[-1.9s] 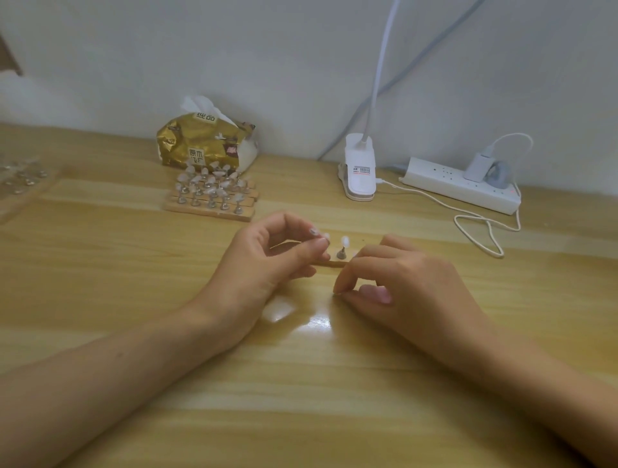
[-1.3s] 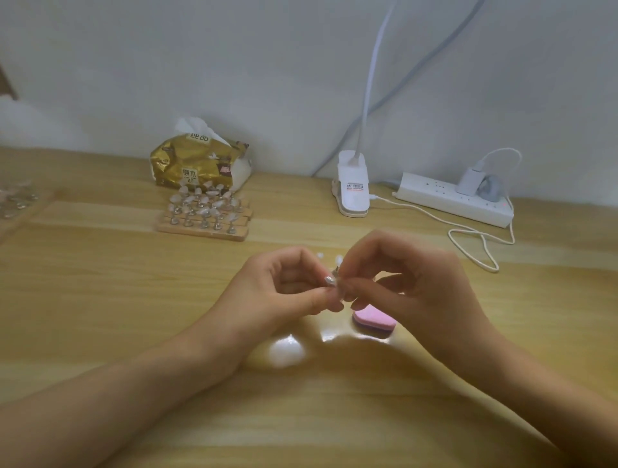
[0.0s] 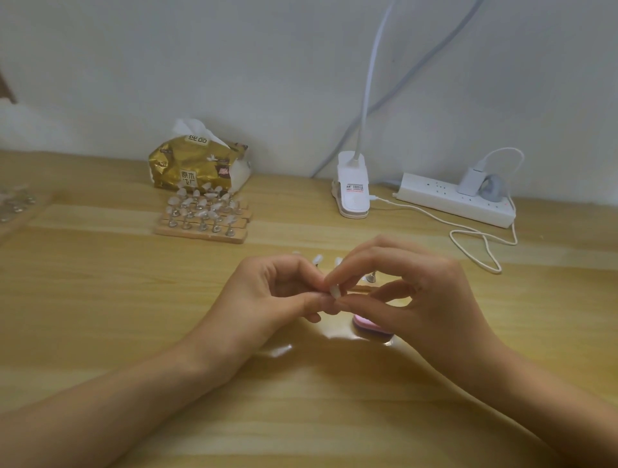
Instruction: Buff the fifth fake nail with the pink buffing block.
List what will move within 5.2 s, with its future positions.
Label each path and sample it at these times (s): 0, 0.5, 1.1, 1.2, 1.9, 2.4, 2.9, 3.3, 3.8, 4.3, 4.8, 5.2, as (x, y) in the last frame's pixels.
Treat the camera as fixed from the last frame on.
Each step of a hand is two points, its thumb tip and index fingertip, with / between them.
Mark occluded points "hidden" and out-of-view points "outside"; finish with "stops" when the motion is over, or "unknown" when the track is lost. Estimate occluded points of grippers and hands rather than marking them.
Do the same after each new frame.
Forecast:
pink buffing block: (373, 325) (373, 325) (373, 325) (373, 325) (370, 311) (361, 270) (352, 284) (356, 279) (354, 287) (347, 301) stops
translucent fake nail: (335, 291) (333, 292) (334, 292) (335, 292) (336, 292) (338, 286) (343, 292) (348, 297) hidden hidden hidden hidden
left hand: (341, 305)/(339, 297) (335, 306)/(332, 301) (349, 311)/(337, 307) (344, 312)/(336, 308) (342, 301)/(340, 298) (339, 296)/(336, 294) (345, 305)/(339, 302) (357, 307)/(342, 302) (353, 303)/(344, 303) stops
right hand: (332, 303)/(333, 289) (330, 302)/(333, 289) (329, 297)/(343, 298) (326, 299)/(343, 300) (371, 321)/(376, 305) (369, 286)/(363, 267) (361, 291)/(351, 274) (363, 292)/(352, 271) (362, 294)/(350, 274) stops

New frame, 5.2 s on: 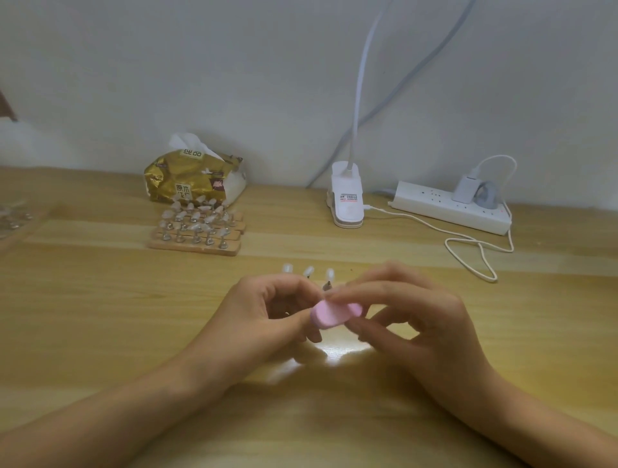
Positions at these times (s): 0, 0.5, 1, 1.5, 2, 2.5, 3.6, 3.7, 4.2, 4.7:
pink buffing block: (335, 314) (336, 305) (347, 288) (336, 306) (338, 304) (345, 291) (345, 288) (332, 314) (342, 293) (346, 292)
right hand: (348, 310)/(336, 290) (345, 306)/(336, 284) (350, 299)/(340, 278) (352, 303)/(337, 282) (347, 303)/(337, 283) (349, 299)/(339, 278) (350, 297)/(338, 277) (345, 303)/(334, 286) (349, 299)/(337, 278) (351, 298)/(338, 276)

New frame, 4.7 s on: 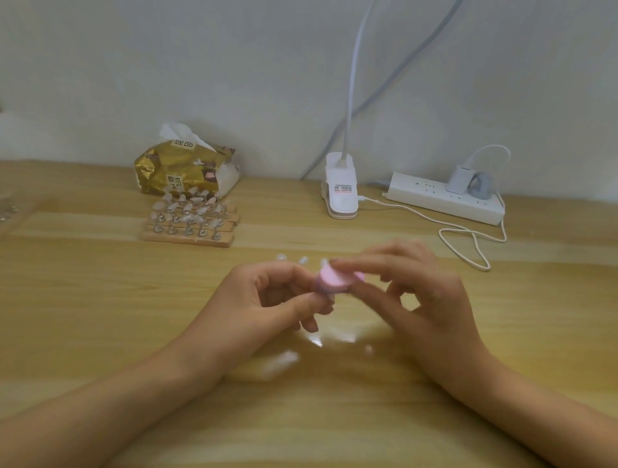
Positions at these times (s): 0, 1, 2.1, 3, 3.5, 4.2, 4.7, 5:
pink buffing block: (339, 279) (339, 280) (331, 303) (328, 304) (315, 329) (379, 304) (379, 308) (379, 311)
small metal nail stand: hidden hidden hidden hidden hidden (299, 259) (314, 280) (318, 286)
left hand: (334, 298)/(334, 295) (330, 304)/(333, 299) (331, 315)/(328, 312) (327, 309)/(325, 310) (339, 318)/(334, 311) (300, 274)/(306, 264) (321, 293)/(315, 288) (322, 298)/(319, 293)
right hand: (344, 286)/(331, 264) (348, 282)/(338, 264) (344, 300)/(330, 279) (344, 300)/(332, 278) (336, 312)/(320, 291) (384, 304)/(362, 297) (338, 328)/(334, 335) (348, 316)/(342, 311)

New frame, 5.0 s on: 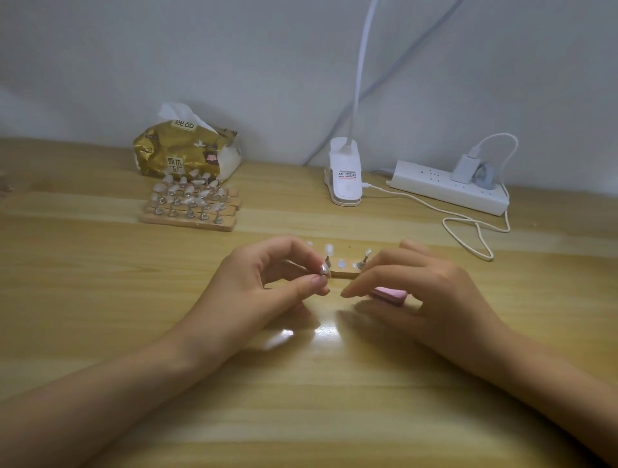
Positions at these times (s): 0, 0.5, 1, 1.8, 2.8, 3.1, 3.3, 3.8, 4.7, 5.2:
translucent fake nail: hidden hidden hidden (328, 360) (334, 346) (339, 346) (345, 334) (335, 291) (354, 241) (345, 251)
small metal nail stand: (324, 270) (324, 273) (326, 277) (322, 267) (316, 265) (318, 270) (325, 281) (330, 296) (353, 250) (345, 260)
left hand: (329, 282)/(325, 278) (326, 283)/(324, 279) (330, 292)/(326, 285) (324, 276)/(325, 272) (318, 276)/(318, 270) (318, 281)/(319, 274) (327, 294)/(323, 287) (335, 306)/(327, 299) (367, 251)/(357, 245) (357, 264)/(346, 252)
right hand: (353, 301)/(347, 297) (342, 325)/(341, 313) (352, 318)/(346, 294) (327, 364)/(333, 347) (333, 358)/(337, 348) (341, 358)/(342, 347) (342, 349)/(349, 326) (330, 304)/(338, 286) (362, 273)/(365, 255) (361, 265)/(367, 263)

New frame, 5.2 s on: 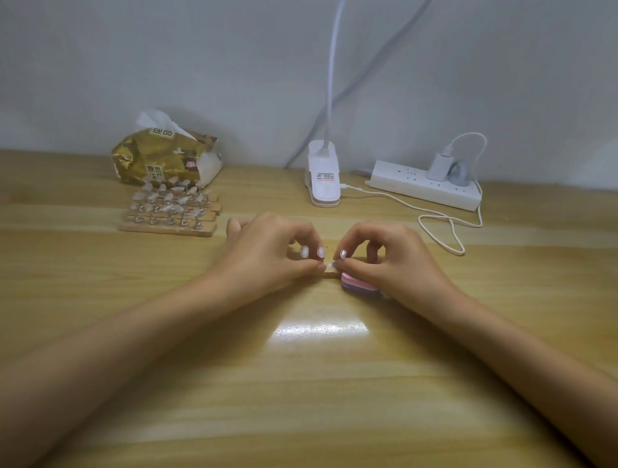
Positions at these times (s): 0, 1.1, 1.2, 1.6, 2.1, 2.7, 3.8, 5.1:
pink buffing block: (359, 284) (356, 278) (341, 281) (315, 283) (316, 277) (310, 299) (309, 302) (299, 323)
fake nail on metal stand: (342, 256) (296, 272) (301, 278) (302, 295) (309, 294) hidden hidden hidden
left hand: (332, 263)/(321, 253) (296, 283)/(297, 287) (294, 289)/(298, 290) (302, 298)/(304, 298) (307, 304)/(297, 304) (307, 301)/(300, 304) (307, 300)/(305, 301) (309, 307)/(306, 311)
right hand: (336, 264)/(341, 262) (348, 287)/(347, 272) (338, 290)/(332, 268) (316, 290)/(311, 268) (321, 287)/(311, 269) (317, 293)/(307, 278) (315, 295)/(307, 279) (305, 314)/(296, 303)

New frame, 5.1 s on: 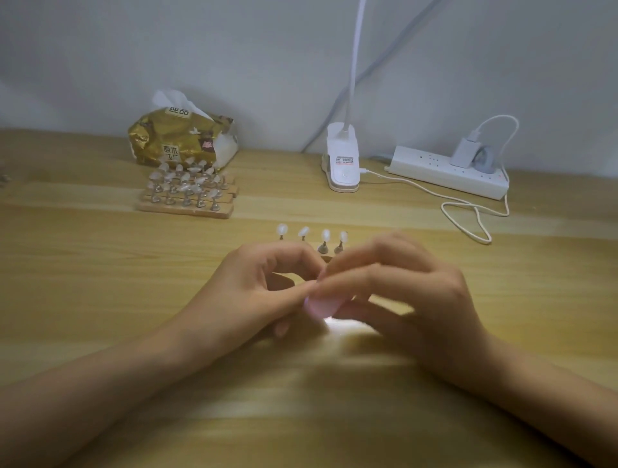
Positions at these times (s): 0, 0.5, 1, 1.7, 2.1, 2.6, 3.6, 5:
pink buffing block: (325, 303) (342, 263) (318, 343) (324, 298) (332, 285) (355, 271) (349, 265) (336, 284)
left hand: (334, 289)/(330, 293) (331, 279)/(326, 282) (324, 269)/(324, 270) (333, 284)/(335, 286) (328, 283)/(337, 288) (339, 284)/(337, 282) (338, 285)/(322, 285) (336, 294)/(317, 293)
right hand: (329, 296)/(320, 285) (347, 267)/(341, 255) (321, 324)/(321, 329) (334, 288)/(325, 275) (339, 279)/(329, 264) (356, 273)/(348, 250) (351, 265)/(340, 245) (339, 278)/(327, 265)

